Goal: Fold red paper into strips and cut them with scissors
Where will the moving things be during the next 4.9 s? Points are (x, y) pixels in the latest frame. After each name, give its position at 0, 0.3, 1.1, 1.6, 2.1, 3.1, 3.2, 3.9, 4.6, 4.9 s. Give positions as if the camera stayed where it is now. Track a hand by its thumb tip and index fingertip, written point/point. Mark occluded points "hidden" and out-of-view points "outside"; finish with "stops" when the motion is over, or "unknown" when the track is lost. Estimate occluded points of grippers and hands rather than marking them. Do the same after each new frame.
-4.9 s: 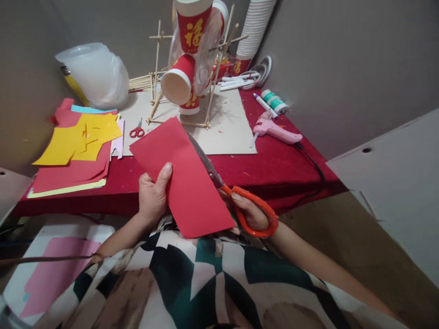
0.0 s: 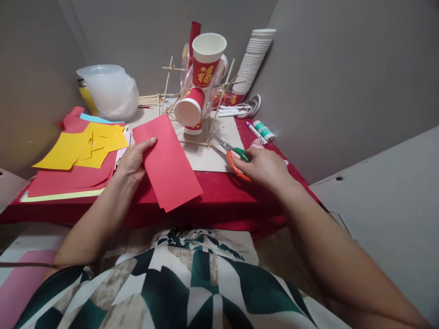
red paper rectangle: (167, 163) (168, 162) (163, 167) (152, 157) (155, 155) (142, 154) (137, 153) (98, 124) (105, 131) (105, 131)
red paper rectangle: hidden hidden hidden (166, 182) (174, 175) (161, 142) (162, 138) (188, 82) (193, 129) (191, 145)
left hand: (159, 139)/(156, 139) (161, 141)/(158, 140) (146, 123)/(154, 133) (137, 115)/(139, 136) (126, 108)/(133, 126) (106, 114)/(102, 114) (95, 113)/(91, 113) (80, 76)/(90, 95) (191, 130)/(185, 134) (186, 127)/(186, 126)
right hand: (232, 158)/(242, 163) (240, 158)/(251, 164) (152, 177)/(165, 144) (141, 168)/(138, 137) (146, 165)/(143, 137) (156, 130)/(157, 142) (159, 126)/(160, 139) (194, 88)/(193, 91) (201, 124)/(200, 113) (205, 133)/(202, 122)

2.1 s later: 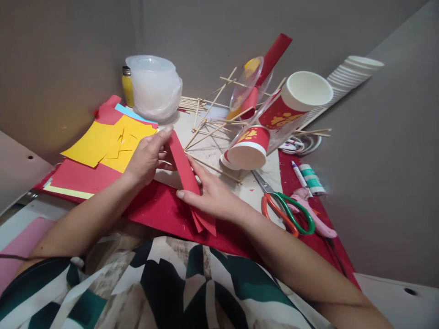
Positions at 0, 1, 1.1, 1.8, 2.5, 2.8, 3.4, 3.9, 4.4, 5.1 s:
red paper rectangle: (186, 178) (172, 174) (167, 170) (137, 133) (142, 146) stops
red paper rectangle: (207, 219) (201, 172) (203, 168) (278, 130) (254, 183) (243, 200) (253, 194) (291, 205) (294, 204) (284, 192)
left hand: (174, 125)/(175, 145) (147, 121)/(146, 126) (136, 118)/(134, 121) (135, 77)/(138, 99) (254, 189)/(238, 182) (247, 180)/(241, 170) (214, 167)/(229, 149) (237, 217)/(260, 213) (238, 218)/(281, 226) (226, 196)/(277, 197)
right hand: (177, 194)/(179, 154) (199, 157)/(195, 169) (204, 155)/(200, 167) (282, 141)/(280, 145) (266, 180)/(269, 164) (263, 186)/(271, 182) (277, 177)/(288, 177) (301, 175)/(311, 177) (305, 173)/(308, 170) (298, 172)/(298, 168)

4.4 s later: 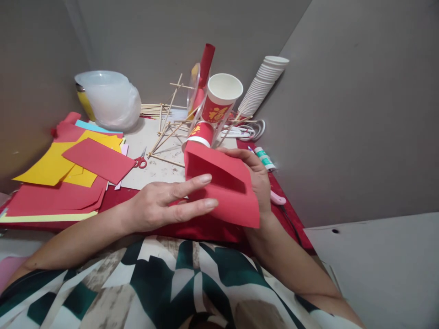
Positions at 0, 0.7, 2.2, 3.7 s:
red paper rectangle: (223, 185) (216, 176) (206, 182) (199, 171)
left hand: (188, 206)/(212, 204) (180, 190)/(195, 181) (186, 181)/(178, 190) (186, 178)/(185, 179)
right hand: (228, 158)/(230, 155) (223, 158)/(227, 155) (225, 175)/(223, 168) (215, 182)/(213, 185)

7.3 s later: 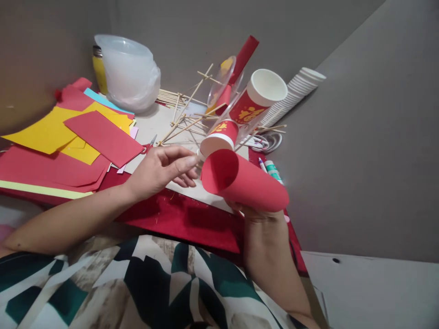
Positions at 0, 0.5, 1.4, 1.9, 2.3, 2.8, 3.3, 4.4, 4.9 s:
red paper rectangle: hidden (223, 186) (201, 171) (199, 165) (203, 170) (210, 175) (211, 180) (215, 191) (213, 193)
left hand: (203, 159)/(198, 164) (199, 190)/(195, 189) (192, 176)/(192, 168) (190, 170)/(192, 164) (190, 171)/(190, 170) (194, 180)/(191, 179) (202, 182)/(202, 181) (198, 183)/(194, 188) (197, 187)/(191, 191)

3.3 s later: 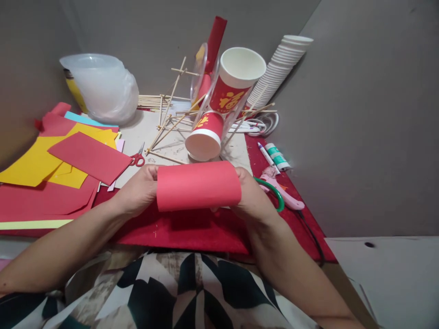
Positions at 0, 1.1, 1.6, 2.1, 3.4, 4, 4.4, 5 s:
red paper rectangle: (199, 186) (204, 197) (204, 200) (200, 189) (202, 184) (205, 183) (196, 190) (197, 190)
left hand: (189, 190)/(190, 188) (184, 192)/(181, 198) (184, 196)/(179, 202) (189, 201)/(186, 197) (185, 196)/(196, 173) (187, 194)/(196, 179) (193, 200)/(179, 201) (193, 201)/(185, 202)
right hand: (205, 194)/(206, 196) (201, 191)/(210, 187) (201, 191)/(206, 189) unknown

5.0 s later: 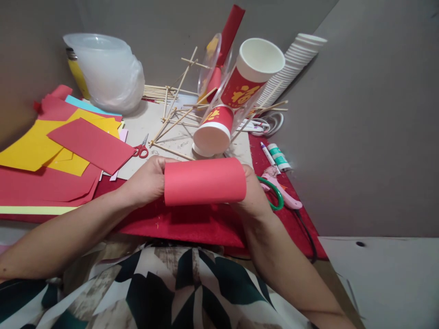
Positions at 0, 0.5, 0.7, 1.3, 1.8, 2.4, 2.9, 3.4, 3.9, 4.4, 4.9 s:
red paper rectangle: (205, 182) (206, 188) (206, 192) (206, 189) (208, 195) (206, 180) (223, 170) (221, 165) (217, 169) stops
left hand: (203, 193)/(193, 193) (197, 190)/(184, 187) (195, 189)/(191, 187) (186, 182)/(197, 176) (188, 180)/(199, 184) (184, 176)/(199, 158) (155, 158)/(170, 167) (199, 190)/(198, 177) (203, 178)/(205, 179) (201, 176)/(205, 174) (200, 177)/(204, 173)
right hand: (202, 187)/(213, 182) (205, 183)/(219, 191) (210, 182)/(210, 184) (234, 154)/(229, 156) (232, 158)/(220, 175) (225, 169)/(227, 176) (251, 181)/(250, 183) (243, 174)/(236, 181) (236, 173)/(236, 175) (231, 175)/(230, 170) (229, 176)/(228, 170)

